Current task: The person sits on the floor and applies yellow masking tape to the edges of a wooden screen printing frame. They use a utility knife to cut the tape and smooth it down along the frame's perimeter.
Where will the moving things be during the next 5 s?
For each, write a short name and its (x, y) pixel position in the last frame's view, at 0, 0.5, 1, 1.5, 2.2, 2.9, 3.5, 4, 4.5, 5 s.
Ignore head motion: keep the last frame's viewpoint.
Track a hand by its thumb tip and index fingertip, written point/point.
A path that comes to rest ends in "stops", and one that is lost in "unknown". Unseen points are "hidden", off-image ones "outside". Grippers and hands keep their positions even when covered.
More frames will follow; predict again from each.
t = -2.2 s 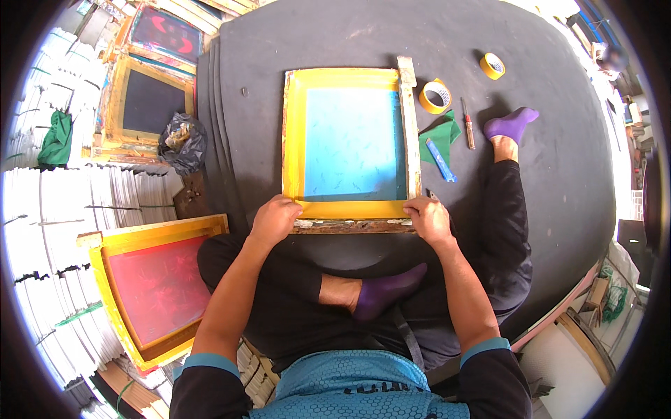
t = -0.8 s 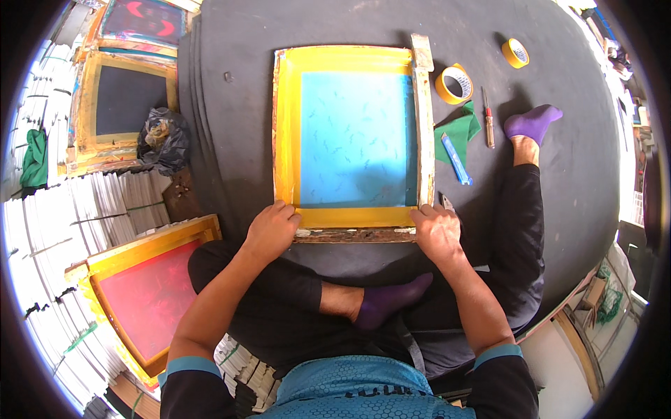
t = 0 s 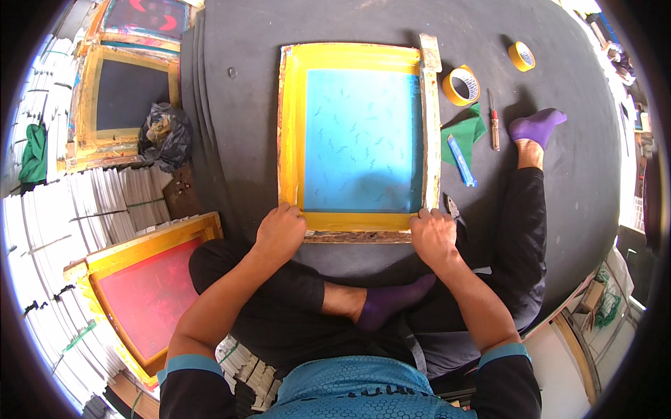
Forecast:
left hand: (296, 228)/(295, 226) (297, 228)/(295, 226) (297, 227)/(296, 224) (299, 227)/(297, 223) (302, 227)/(299, 224) (301, 223)/(299, 221) (312, 219)/(305, 207) (342, 243)/(334, 215) (333, 243)/(321, 214) (307, 214)/(293, 195)
right hand: (418, 227)/(418, 227) (418, 225)/(419, 226) (418, 224)/(419, 224) (419, 224)/(419, 224) (418, 224)/(418, 223) (418, 218)/(419, 220) (417, 218)/(415, 209) (368, 234)/(373, 215) (382, 240)/(396, 214) (372, 230)/(396, 219)

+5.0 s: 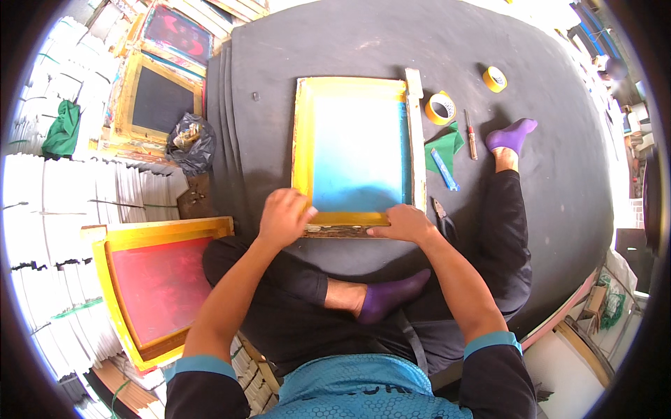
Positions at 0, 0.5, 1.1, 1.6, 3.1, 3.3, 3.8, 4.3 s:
left hand: (314, 214)/(302, 199) (302, 202)/(294, 193) stops
right hand: (370, 231)/(391, 225) (302, 204)/(321, 219) (309, 208)/(325, 221) (379, 208)/(394, 214) (315, 231)/(313, 214) (312, 236)/(312, 220) (318, 219)/(314, 212) (329, 216)/(335, 215)

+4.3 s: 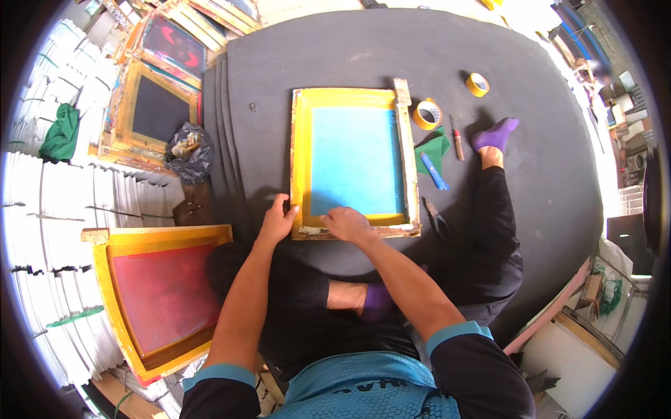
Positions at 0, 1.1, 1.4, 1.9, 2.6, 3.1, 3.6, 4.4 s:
wooden screen printing frame with blue mesh: (354, 161) (356, 160) (355, 160) (356, 160) (357, 160) (355, 158) (331, 152) (307, 153)
left hand: (299, 206)/(289, 197) (300, 206)/(290, 197) (300, 206)/(290, 198) (301, 206)/(291, 198) (302, 206)/(291, 197) (303, 211)/(286, 201) (269, 193)/(248, 199) (272, 197)/(247, 196)
right hand: (328, 220)/(333, 219) (399, 214)/(399, 210) (397, 217)/(397, 214) (368, 210)/(366, 210) (351, 220)/(353, 219) (405, 206)/(416, 184) (392, 200)/(383, 179) (331, 214)/(324, 194)

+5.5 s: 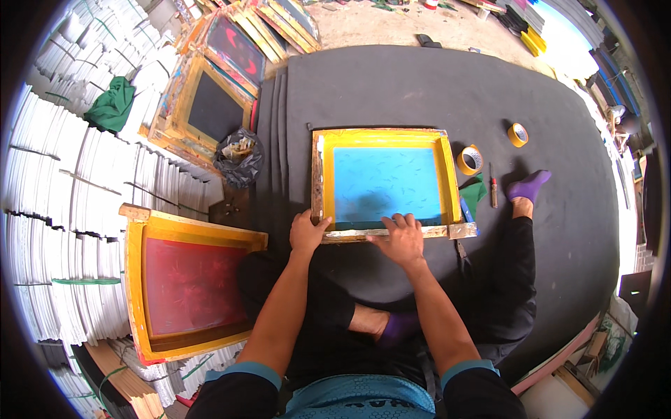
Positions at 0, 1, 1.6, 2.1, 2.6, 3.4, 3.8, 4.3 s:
larger yellow tape roll: (470, 160) (470, 160) (466, 168) (420, 221) (410, 247) (412, 275) (426, 276) (421, 274)
left hand: (327, 218)/(311, 212) (393, 254)/(388, 227) (408, 233)/(397, 216) (411, 224)/(403, 213) (393, 238)/(396, 230) (389, 263)/(389, 259) stops
right hand: (370, 238)/(384, 218) (433, 188)/(445, 173) (461, 181)/(463, 179) (426, 242)/(438, 225) (415, 255)/(431, 231) (421, 286)/(417, 261) stops

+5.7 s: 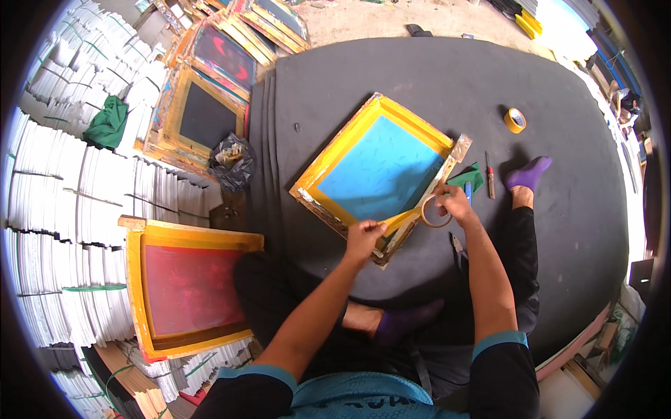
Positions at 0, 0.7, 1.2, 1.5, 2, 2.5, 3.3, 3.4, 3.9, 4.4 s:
larger yellow tape roll: (436, 211) (392, 252) (415, 249) (419, 240) (413, 223) (410, 223) (449, 244) (455, 249) (448, 254) (446, 235)
left hand: (381, 227)/(379, 227) (347, 221)/(343, 220) (362, 243)/(354, 243) (364, 239)/(360, 240) (351, 212)/(349, 212) (343, 206)/(341, 204) (326, 210)/(325, 211) (319, 215)/(318, 217) (316, 224)/(314, 225) (321, 207)/(317, 206)
right hand: (437, 205)/(433, 198) (402, 251)/(400, 234) (425, 238)/(415, 229) (428, 228)/(417, 219) (425, 219)/(421, 201) (419, 216)/(408, 194) (441, 248)/(444, 227) (444, 255)/(448, 235) (438, 265)/(449, 246) (438, 246)/(446, 228)

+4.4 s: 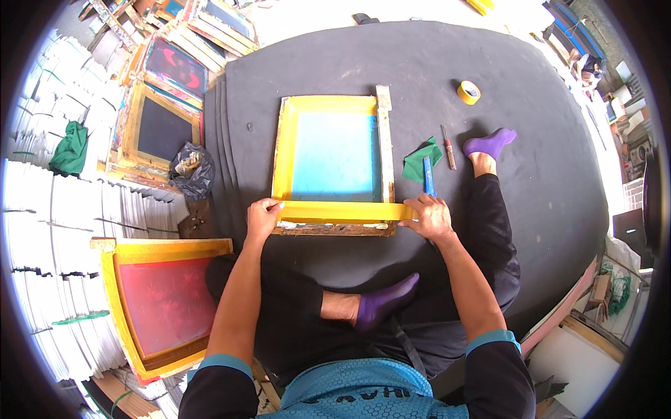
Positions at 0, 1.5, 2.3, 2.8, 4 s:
blue utility knife: (428, 176) (428, 176) (428, 176) (428, 172) (397, 216)
right hand: (404, 224)/(410, 205) (394, 209)/(406, 197) (380, 224)/(394, 198) (426, 183)/(435, 174) (398, 226)/(402, 208)

